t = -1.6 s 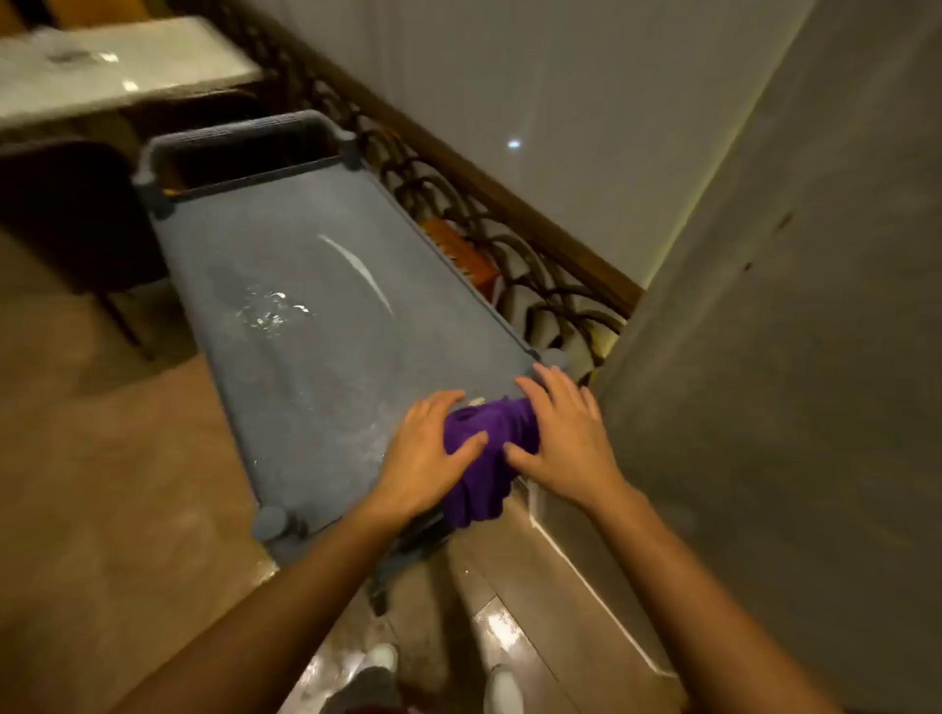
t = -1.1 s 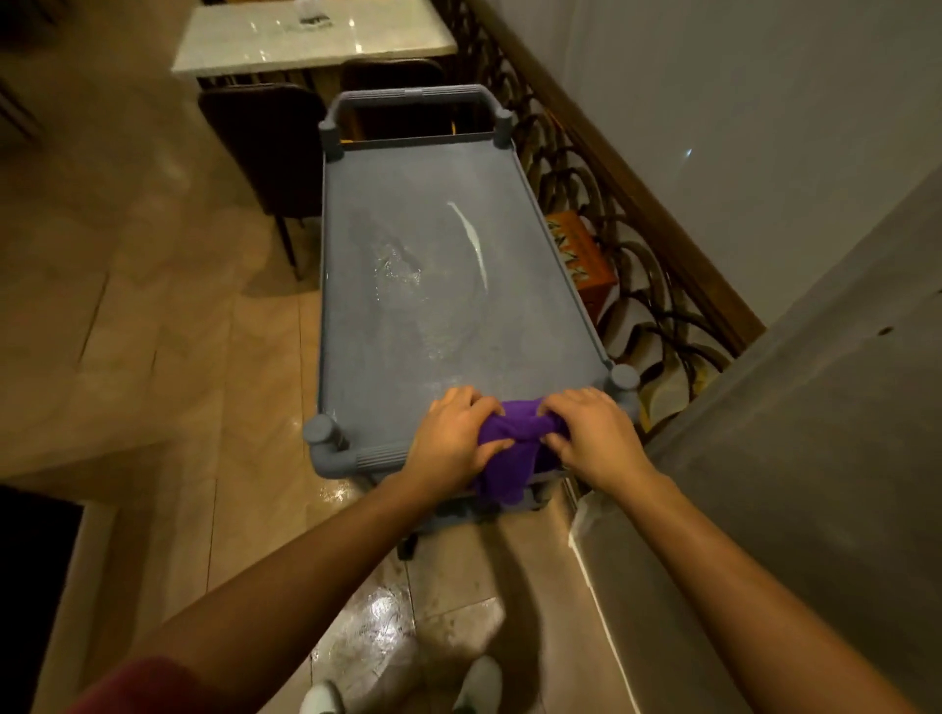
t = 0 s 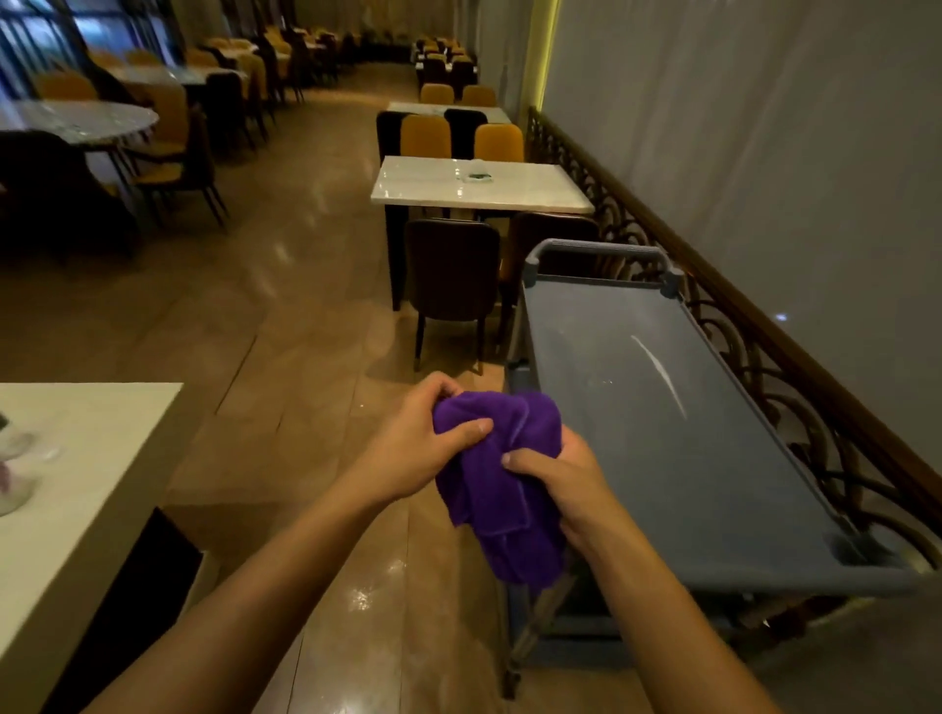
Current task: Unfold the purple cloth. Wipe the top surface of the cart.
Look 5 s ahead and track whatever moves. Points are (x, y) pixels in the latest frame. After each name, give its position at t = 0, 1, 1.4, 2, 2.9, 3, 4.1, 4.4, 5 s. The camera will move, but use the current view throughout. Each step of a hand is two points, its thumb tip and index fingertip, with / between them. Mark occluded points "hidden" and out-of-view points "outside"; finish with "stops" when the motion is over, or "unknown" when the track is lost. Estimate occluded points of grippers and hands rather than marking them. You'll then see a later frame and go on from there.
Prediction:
purple cloth: (503, 478) (553, 221) (572, 226) (626, 288) (701, 425) (701, 432) (666, 341) (600, 303) (559, 298)
left hand: (492, 423)/(472, 406) (546, 171)/(552, 171) (583, 190)/(581, 196) (640, 266)/(643, 269) (590, 319)/(611, 306) (587, 317)/(609, 303) (552, 301)/(570, 287) (546, 307)/(561, 286) (527, 305)/(546, 285)
right hand: (496, 459)/(505, 417) (579, 192)/(553, 206) (560, 217)/(583, 222) (623, 288)/(642, 281) (701, 412)/(736, 433) (699, 422)/(734, 438) (669, 340)/(688, 338) (593, 302)/(599, 290) (567, 308)/(559, 292)

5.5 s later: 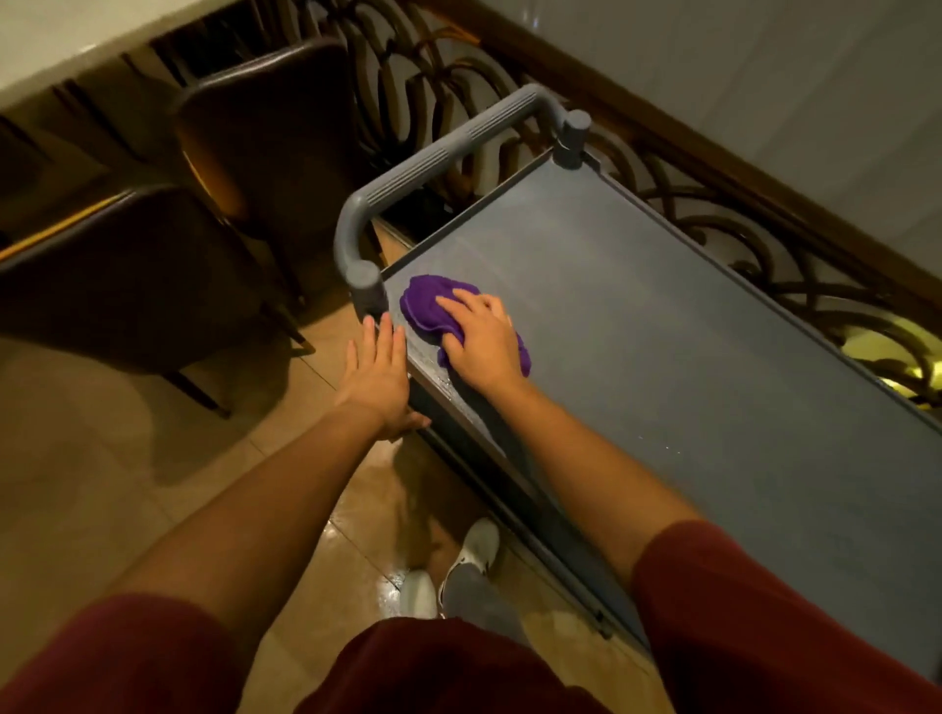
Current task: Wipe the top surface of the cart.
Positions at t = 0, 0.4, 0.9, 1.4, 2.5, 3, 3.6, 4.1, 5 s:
purple cloth: (449, 315) (506, 370) (577, 433) (521, 373) (651, 512) (657, 454) outside (854, 689) (609, 542)
left hand: (428, 416)/(399, 321) (441, 386)/(419, 327) (447, 379)/(420, 335) (490, 416)/(470, 367) (564, 459)/(517, 397) (588, 473)/(546, 413) (590, 473)/(544, 413) (517, 452)/(487, 400) (522, 451)/(497, 398)
right hand: (446, 330)/(443, 295) (506, 385)/(528, 347) (579, 456)/(596, 421) (516, 391)/(539, 348) (660, 532)/(637, 517) (670, 464)/(649, 461) outside outside/(884, 679) (615, 564)/(607, 511)

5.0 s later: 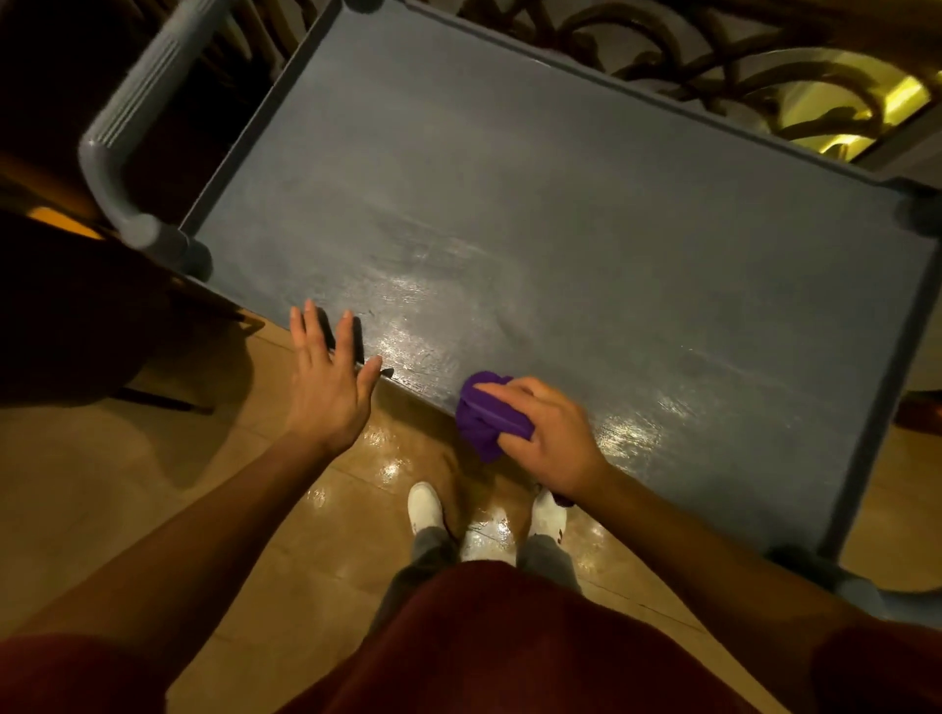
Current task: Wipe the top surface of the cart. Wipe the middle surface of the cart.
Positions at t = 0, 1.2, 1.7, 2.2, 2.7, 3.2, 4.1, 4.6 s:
purple cloth: (492, 415) (526, 423) (381, 411) (451, 579) outside (397, 665) (476, 561) (518, 443)
left hand: (376, 357)/(343, 311) (306, 289)/(289, 270) (391, 367)/(412, 363) (424, 571)/(445, 507) outside/(514, 658) (386, 669)/(438, 599) (506, 551)/(524, 532) (524, 418)/(530, 424)
right hand: (501, 434)/(484, 386) (519, 413)/(517, 405) (395, 470)/(382, 395) (467, 620)/(511, 525) outside/(523, 586) outside/(484, 624) (454, 556)/(492, 505) (510, 440)/(560, 414)

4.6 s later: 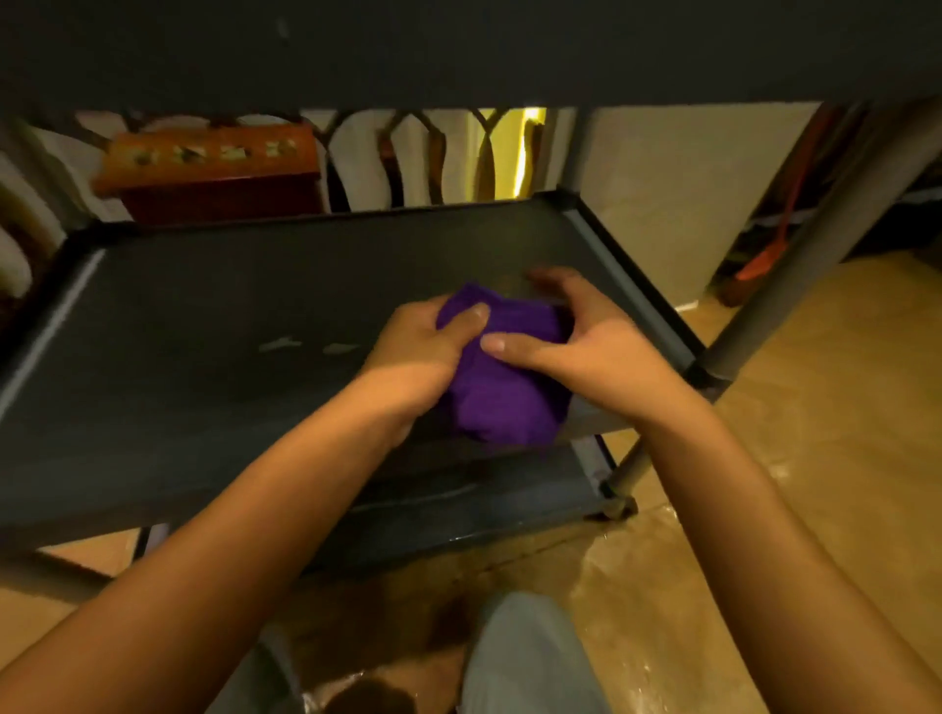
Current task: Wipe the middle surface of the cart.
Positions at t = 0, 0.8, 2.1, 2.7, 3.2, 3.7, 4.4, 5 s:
purple cloth: (505, 368) (395, 337) (376, 312) (291, 320) (215, 332) (124, 365) (98, 432) (233, 450)
left hand: (480, 314)/(498, 308) (333, 312)/(371, 299) (163, 441)/(116, 392) (72, 470)/(46, 417) (47, 506)/outside (68, 510)/outside (84, 520)/outside (97, 514)/outside
right hand: (490, 344)/(526, 268) (362, 326)/(396, 261) (368, 315)/(356, 293) (284, 325)/(274, 318) (208, 352)/(228, 304) (160, 363)/(130, 326) (37, 447)/(25, 375) (223, 444)/(214, 461)

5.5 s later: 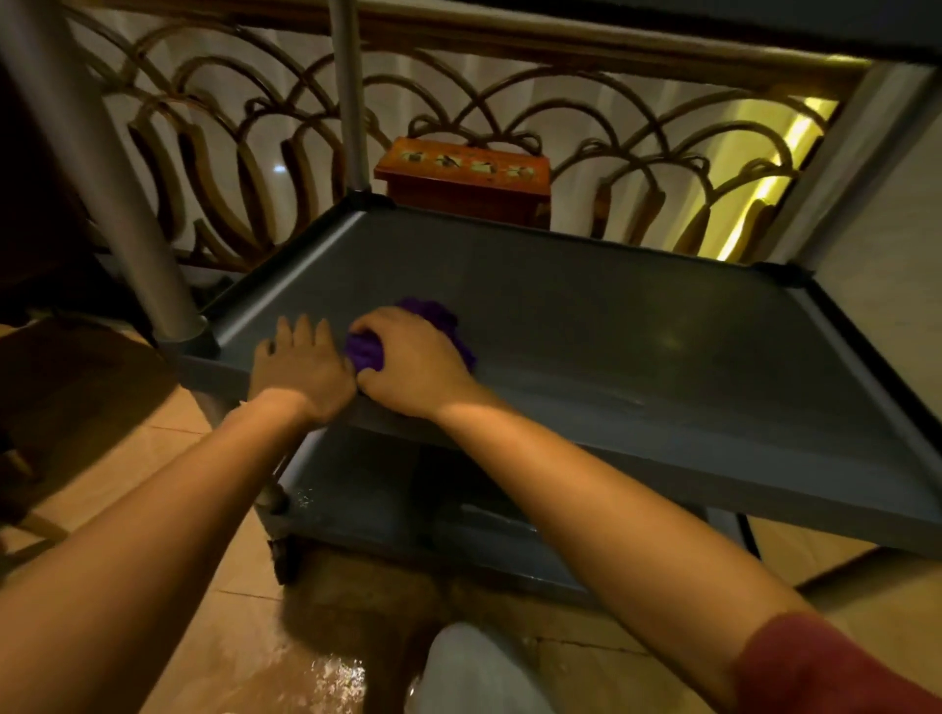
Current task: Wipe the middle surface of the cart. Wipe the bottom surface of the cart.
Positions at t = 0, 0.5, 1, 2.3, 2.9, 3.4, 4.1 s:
purple cloth: (406, 339) (595, 397) (572, 390) (899, 456) (641, 553) (542, 605) (479, 555)
left hand: (353, 352)/(322, 320) (363, 370)/(335, 342) (493, 361)/(467, 342) (577, 414)/(559, 358) (651, 491)/(669, 508) (582, 559)/(577, 568) (478, 520)/(467, 506)
right hand: (364, 370)/(360, 329) (581, 417)/(570, 410) (529, 402)/(519, 375) (896, 458)/(881, 406) (631, 586)/(637, 508) (541, 624)/(554, 564) (462, 583)/(489, 524)

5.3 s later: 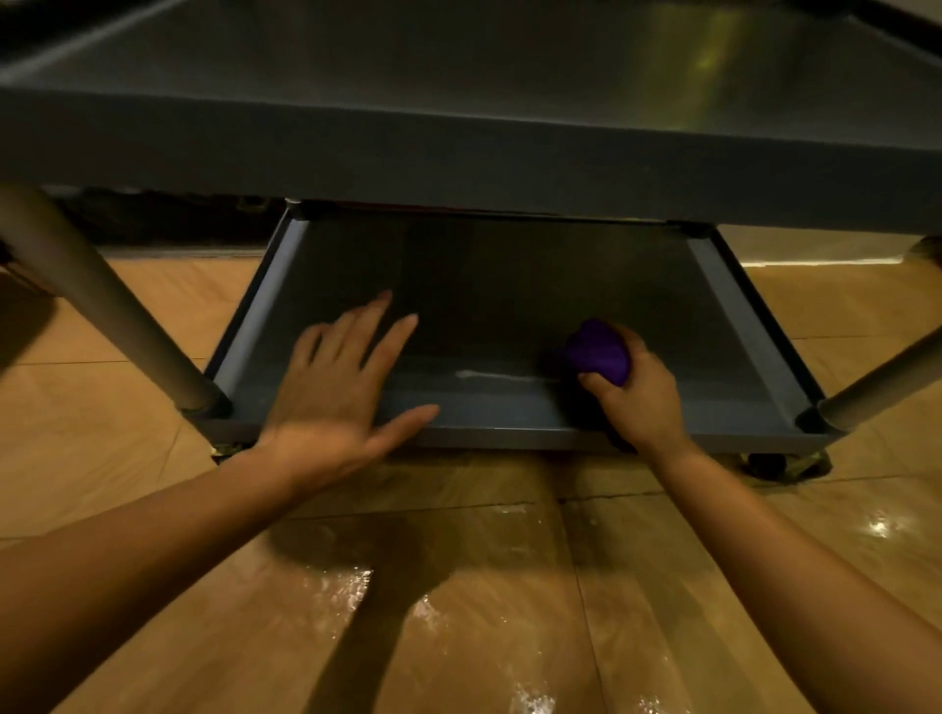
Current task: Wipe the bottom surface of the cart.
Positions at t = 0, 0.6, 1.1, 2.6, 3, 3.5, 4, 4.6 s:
purple cloth: (596, 358) (670, 324) (676, 347) (396, 350) (456, 336) (286, 326) (306, 372) (444, 376)
left hand: (431, 405)/(410, 318) (357, 391)/(330, 327) (354, 423)/(332, 356) (325, 440)/(295, 370) (294, 485)/(275, 396) (241, 513)/(249, 430) (216, 538)/(237, 466) (382, 448)/(357, 393)
right hand: (583, 375)/(612, 324) (654, 335)/(691, 297) (675, 355)/(697, 318) (398, 374)/(389, 336) (445, 351)/(445, 329) (273, 334)/(294, 310) (323, 412)/(313, 382) (423, 405)/(422, 373)

